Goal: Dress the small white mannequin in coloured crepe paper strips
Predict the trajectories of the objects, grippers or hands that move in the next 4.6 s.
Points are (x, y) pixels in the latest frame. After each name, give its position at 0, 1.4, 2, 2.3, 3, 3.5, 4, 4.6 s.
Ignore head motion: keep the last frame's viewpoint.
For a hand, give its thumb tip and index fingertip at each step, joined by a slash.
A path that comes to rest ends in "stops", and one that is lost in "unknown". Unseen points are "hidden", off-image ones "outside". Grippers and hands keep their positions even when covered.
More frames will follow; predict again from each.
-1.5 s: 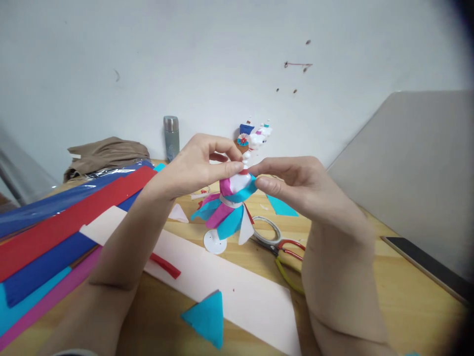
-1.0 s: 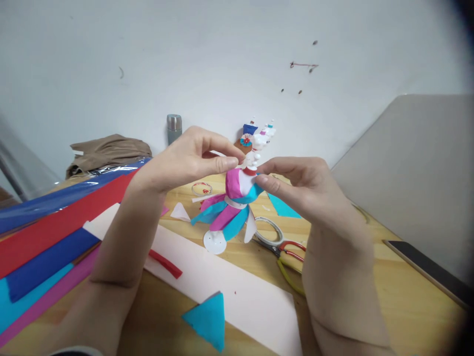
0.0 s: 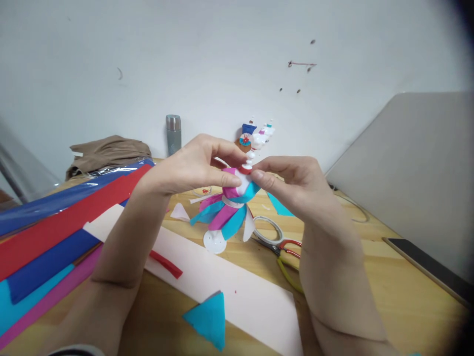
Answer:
small white mannequin in multicoloured crepe paper dress: (233, 202) (229, 199) (224, 193) stops
left hand: (244, 183)/(252, 170) (252, 160)/(248, 163) (245, 154)/(250, 154) (246, 152)/(249, 156) (238, 152)/(246, 155) (240, 153)/(241, 157) (243, 154)/(243, 159) (244, 155)/(245, 160)
right hand: (241, 171)/(249, 187) (254, 159)/(252, 186) (236, 173)/(250, 177) (232, 174)/(250, 177) (236, 171)/(251, 181) (238, 180)/(242, 185) (238, 182)/(245, 188) (240, 178)/(247, 187)

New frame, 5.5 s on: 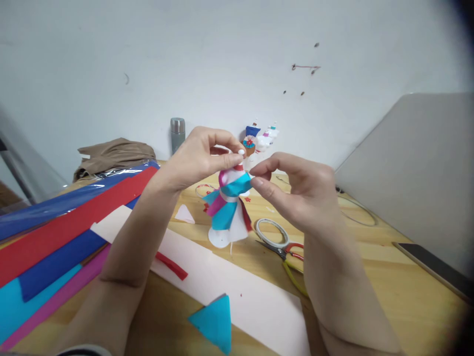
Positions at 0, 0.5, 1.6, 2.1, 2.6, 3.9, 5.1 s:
small white mannequin in multicoloured crepe paper dress: (229, 199) (227, 194) (224, 190) (223, 190) (222, 191) (223, 190) (235, 190)
left hand: (251, 160)/(244, 162) (250, 159)/(243, 160) (240, 149)/(233, 153) (242, 152)/(238, 154) (226, 146)/(225, 149) (237, 157)/(233, 164) (232, 148)/(235, 160)
right hand: (251, 177)/(252, 182) (248, 173)/(250, 173) (245, 168)/(242, 162) (242, 166)/(239, 162) (230, 174)/(227, 161) (234, 171)/(230, 167) (243, 154)/(247, 153)

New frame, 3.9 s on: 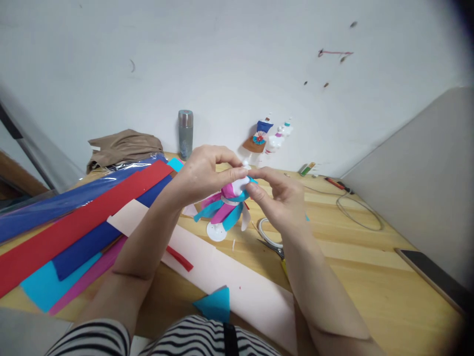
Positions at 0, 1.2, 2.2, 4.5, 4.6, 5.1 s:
small white mannequin in multicoloured crepe paper dress: (231, 201) (244, 203) (243, 189) (238, 189) stops
left hand: (248, 171)/(243, 176) (243, 161)/(245, 173) (246, 175)/(254, 166) (242, 162)/(246, 163) (244, 163)/(250, 157) (250, 166)/(251, 164)
right hand: (244, 182)/(239, 177) (254, 167)/(259, 167) (255, 159)/(252, 157) (250, 211)/(254, 227) (248, 213)/(251, 223) (243, 219)/(246, 224)

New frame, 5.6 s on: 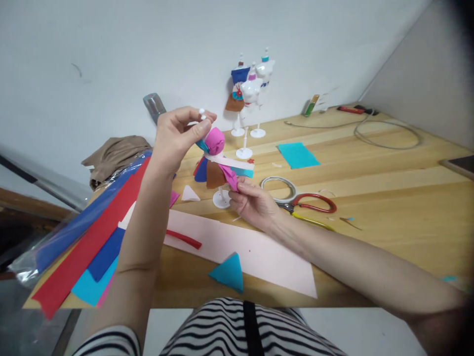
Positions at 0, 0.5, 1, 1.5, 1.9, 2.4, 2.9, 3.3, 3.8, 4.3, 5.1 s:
left hand: (217, 117)/(208, 121) (217, 118)/(209, 116) (223, 174)/(223, 187) (239, 183)/(231, 197) (238, 178)/(230, 189) (236, 179)/(227, 194) (233, 181)/(225, 194) (233, 187)/(227, 196) (227, 190)/(220, 201) (226, 185)/(224, 188) (227, 185)/(226, 188)
right hand: (235, 185)/(240, 183) (233, 188)/(236, 179) (238, 180)/(240, 184) (236, 183)/(238, 186) (235, 180)/(237, 185) (235, 176)/(241, 186) (231, 173)/(241, 186) (228, 173)/(240, 186) (229, 183)/(241, 190) (231, 186)/(236, 190) (231, 190)/(233, 193)

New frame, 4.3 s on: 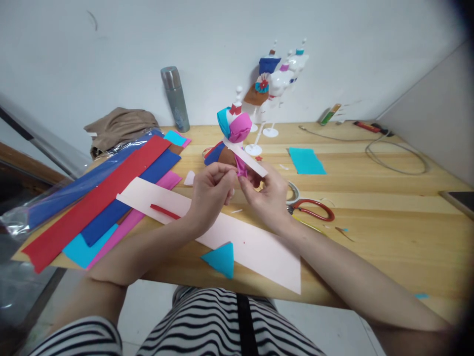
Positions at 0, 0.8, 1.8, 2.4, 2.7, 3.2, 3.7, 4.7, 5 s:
small white mannequin in multicoloured crepe paper dress: (232, 145) (234, 147) (235, 149) (234, 149) (237, 144) (236, 144) (241, 141) stops
pale pink crepe paper triangle: (190, 179) (190, 179) (190, 179) (190, 179) (194, 185) (206, 190) (231, 202) (258, 198) (259, 193)
left hand: (238, 172)/(235, 176) (239, 172)/(237, 176) (233, 178)/(234, 176) (237, 204)/(233, 210) (196, 189)/(201, 187) (205, 181)/(205, 187) (233, 179)/(238, 189) (255, 182)/(249, 196) (238, 160)/(249, 157)
right hand: (241, 175)/(245, 180) (240, 179)/(241, 182) (226, 140)/(228, 105) (224, 139)/(227, 115) (225, 132)/(231, 109) (256, 119)/(242, 105) (255, 174)/(261, 161) (252, 195)/(258, 190) (254, 187)/(260, 189)

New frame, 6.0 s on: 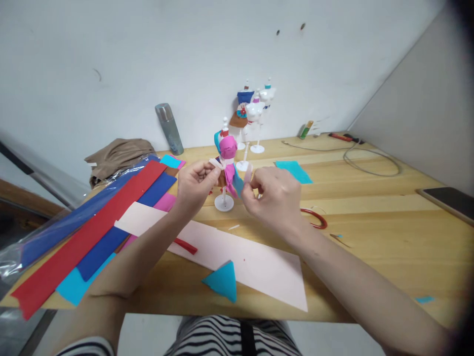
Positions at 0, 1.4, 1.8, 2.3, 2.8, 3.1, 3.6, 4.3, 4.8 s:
pale pink crepe paper triangle: (248, 176) (232, 197) (220, 210) (213, 203) (218, 194) (223, 190) (227, 189) (219, 188) (221, 192)
left hand: (227, 168)/(221, 174) (218, 183)/(216, 180) (236, 204)/(225, 214) (233, 193)/(224, 201) (233, 180)/(223, 191) (233, 178)/(225, 188) (233, 176)/(225, 185) (232, 190)/(219, 201) (221, 196)/(216, 202)
right hand: (247, 183)/(256, 193) (235, 196)/(246, 202) (227, 209)/(241, 212) (230, 194)/(245, 201) (231, 180)/(244, 186) (235, 172)/(243, 168) (223, 169)/(221, 158) (222, 172)/(223, 163) (227, 175)/(229, 166)

